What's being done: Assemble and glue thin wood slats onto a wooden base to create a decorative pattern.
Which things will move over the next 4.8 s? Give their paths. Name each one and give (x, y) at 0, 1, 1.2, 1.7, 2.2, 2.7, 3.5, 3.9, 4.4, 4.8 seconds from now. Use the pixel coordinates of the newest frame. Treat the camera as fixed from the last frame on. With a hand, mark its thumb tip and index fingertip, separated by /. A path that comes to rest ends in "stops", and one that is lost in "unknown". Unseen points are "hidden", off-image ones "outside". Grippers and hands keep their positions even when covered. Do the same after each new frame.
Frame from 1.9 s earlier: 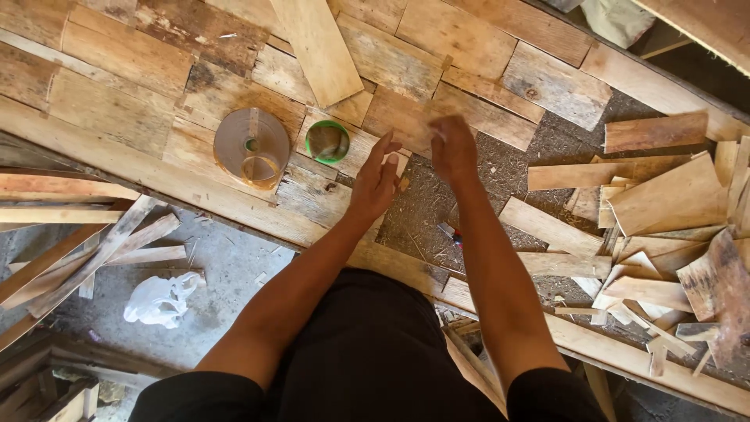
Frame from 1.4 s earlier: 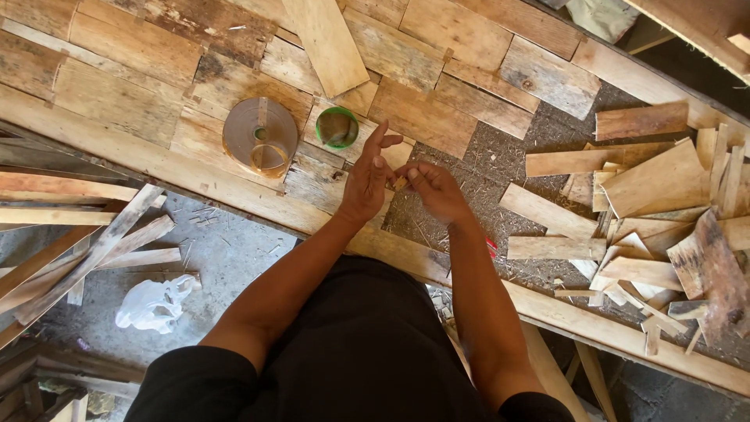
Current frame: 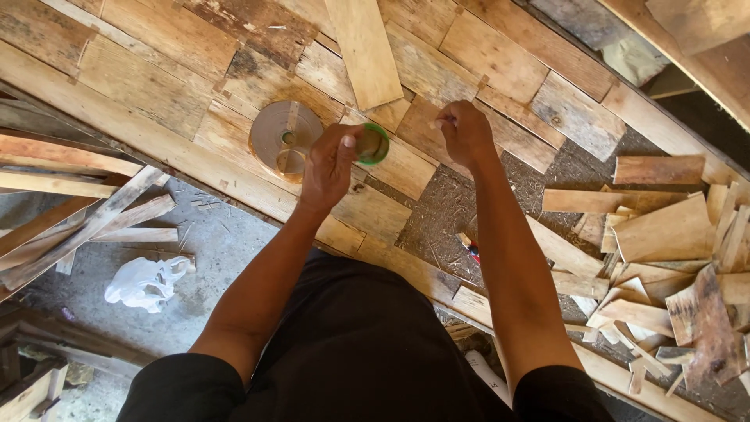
green plastic cup with sponge: (370, 143) (365, 125) stops
long pale wood slat: (364, 49) (348, 11) (346, 11) (338, 16) stops
small piece of brown paper tape: (435, 123) (423, 103) (427, 101) (426, 94) (415, 96) stops
left hand: (347, 134)/(361, 130) (365, 88)/(393, 48) (365, 88)/(377, 72) (376, 103)/(396, 84) (371, 113)/(389, 92) (370, 113)/(388, 95) (368, 117)/(386, 98) (373, 122)/(402, 102) stops
right hand: (439, 122)/(441, 123) (429, 100)/(429, 101) (432, 99)/(434, 98) (430, 90)/(432, 89) (419, 91)/(424, 92) stops

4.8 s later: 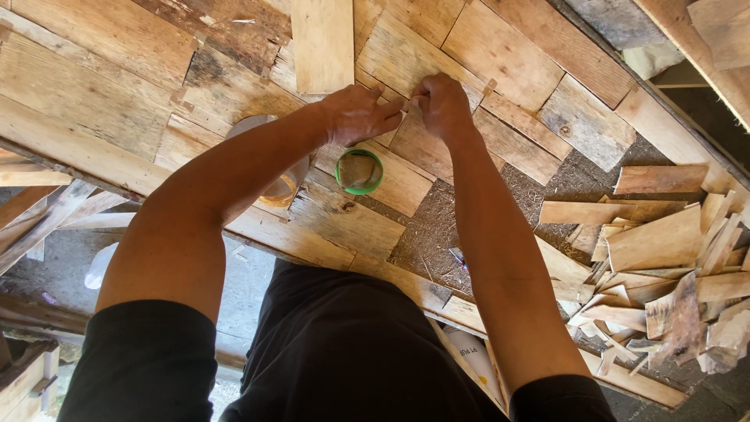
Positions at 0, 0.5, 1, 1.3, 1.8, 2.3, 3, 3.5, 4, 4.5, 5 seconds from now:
left hand: (368, 132)/(398, 113) (372, 132)/(400, 113) (374, 130)/(404, 113) (378, 126)/(414, 113) (378, 125)/(411, 112) (373, 126)/(404, 109) (372, 125)/(403, 112) (351, 131)/(386, 105) (355, 128)/(377, 111) (350, 129)/(377, 110) (369, 107)/(381, 105)
right hand: (414, 101)/(418, 100) (412, 100)/(419, 100) (421, 92)/(417, 97) (423, 89)/(418, 96) (424, 82)/(425, 80) (404, 94)/(434, 85) (417, 78)/(435, 85) (403, 97)/(434, 82) (404, 107)/(431, 83) (405, 86)/(433, 86) (427, 110)/(437, 82)

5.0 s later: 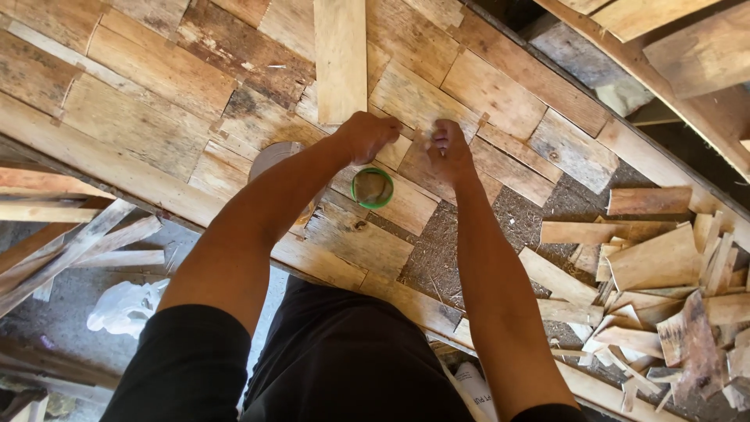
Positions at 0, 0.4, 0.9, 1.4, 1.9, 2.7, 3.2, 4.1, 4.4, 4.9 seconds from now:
red utility knife: (472, 289) (472, 289) (472, 289) (472, 289) (472, 289) (472, 289) (472, 289) (482, 294) (493, 306) (502, 317)
left hand: (379, 144)/(390, 141) (397, 113)/(402, 104) (370, 276)/(364, 274) (386, 345)/(403, 326) (400, 332)/(412, 314) (400, 334)/(412, 317) (400, 332)/(414, 317) (386, 332)/(407, 316) (386, 329)/(406, 314) (411, 326)/(415, 312)
right hand: (429, 146)/(436, 123) (439, 252)/(453, 242) (422, 325)/(450, 321) (425, 346)/(449, 338) (443, 353)/(462, 340) (438, 343)/(452, 327) (439, 338)/(455, 323) (481, 322)/(491, 309) (493, 331)/(503, 318) (514, 331)/(531, 327)

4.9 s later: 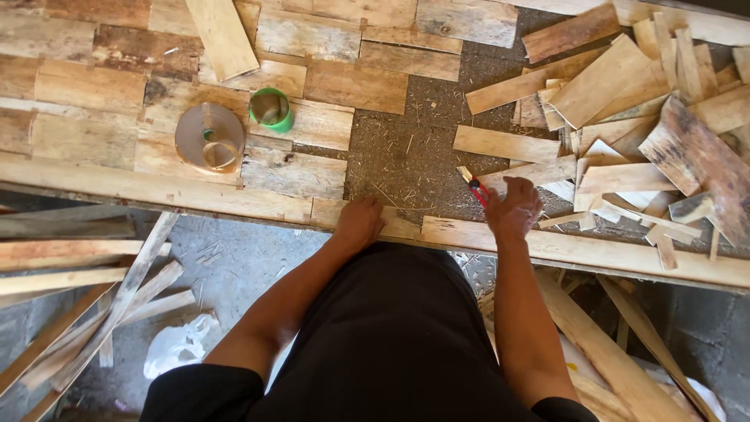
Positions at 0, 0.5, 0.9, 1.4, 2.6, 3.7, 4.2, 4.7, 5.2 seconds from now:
yellowish rectangular wood slat: hidden hidden (611, 98) (611, 98) (579, 115) (606, 104) (624, 72) (492, 108) (397, 142)
wide pale rectangular wood slat: (599, 80) (599, 80) (599, 80) (599, 80) (595, 77) (610, 66) (588, 55) stops
left hand: (383, 227)/(381, 212) (437, 236)/(436, 198) (436, 226)/(427, 191) (439, 225)/(427, 187) (442, 220)/(431, 191) (444, 223)/(431, 193) (448, 222)/(434, 190) (377, 243)/(372, 248) (429, 279)/(427, 212)
right hand: (491, 192)/(504, 179) (529, 183)/(541, 166) (537, 180)/(550, 154) (558, 152)/(589, 115) (558, 149)/(573, 97) (576, 106)/(582, 96) (700, 36)/(697, 49) (548, 129)/(549, 126) (437, 156)/(438, 155)

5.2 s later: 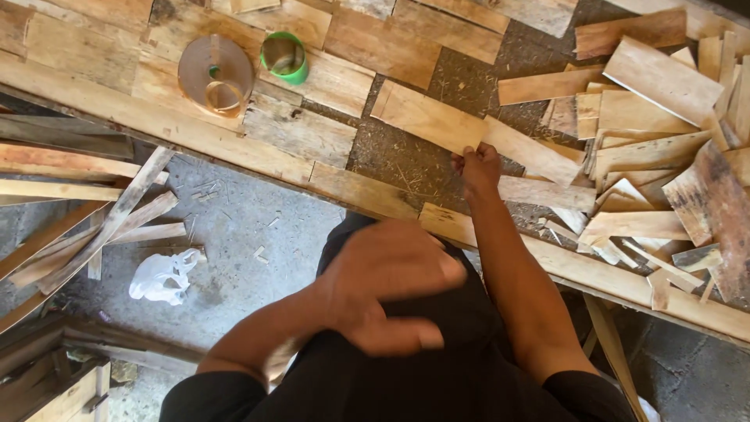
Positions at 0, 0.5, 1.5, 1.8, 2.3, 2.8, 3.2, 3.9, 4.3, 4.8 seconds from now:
yellowish rectangular wood slat: (429, 118) (424, 111) (408, 147) (377, 132) (398, 112) (429, 104) (429, 99) stops
left hand: (436, 333)/(451, 274) outside (394, 139)/(396, 124) (361, 137)/(356, 133) (382, 124)/(374, 119) (346, 105)/(357, 92) (357, 109)/(372, 95) (354, 112)/(371, 92) (353, 112)/(370, 95) (356, 103)/(371, 96)
right hand: (467, 146)/(469, 144) (462, 138)/(464, 135) (453, 112)/(461, 89) (459, 171)/(460, 132) (440, 140)/(439, 136) (470, 126)/(469, 125) (471, 124)/(474, 120) (466, 126)/(477, 115) (462, 132)/(475, 116) (464, 133)/(479, 118)

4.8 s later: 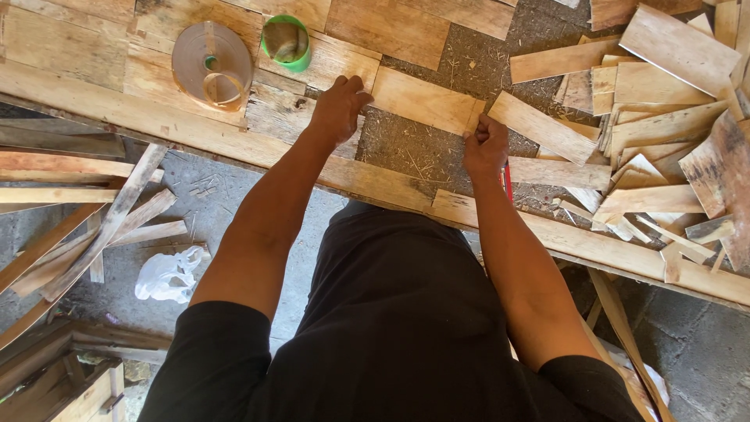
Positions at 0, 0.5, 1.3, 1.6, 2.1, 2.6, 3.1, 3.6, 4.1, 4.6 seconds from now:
left hand: (354, 109)/(370, 101) (352, 109)/(368, 102) (352, 112)/(369, 103) (353, 112)/(369, 100) (358, 115)/(366, 104) (403, 147)/(415, 126) (428, 152)/(431, 120) (442, 148)/(438, 121) (452, 141)/(437, 123) (452, 146)/(430, 124)
right hand: (466, 133)/(481, 117) (472, 133)/(482, 116) (469, 135)/(482, 115) (470, 133)/(482, 113) (470, 133)/(481, 113) (471, 133)/(484, 115) (476, 141)/(494, 123) (566, 165)/(578, 151) (718, 145)/(725, 134) (709, 97)/(733, 89)

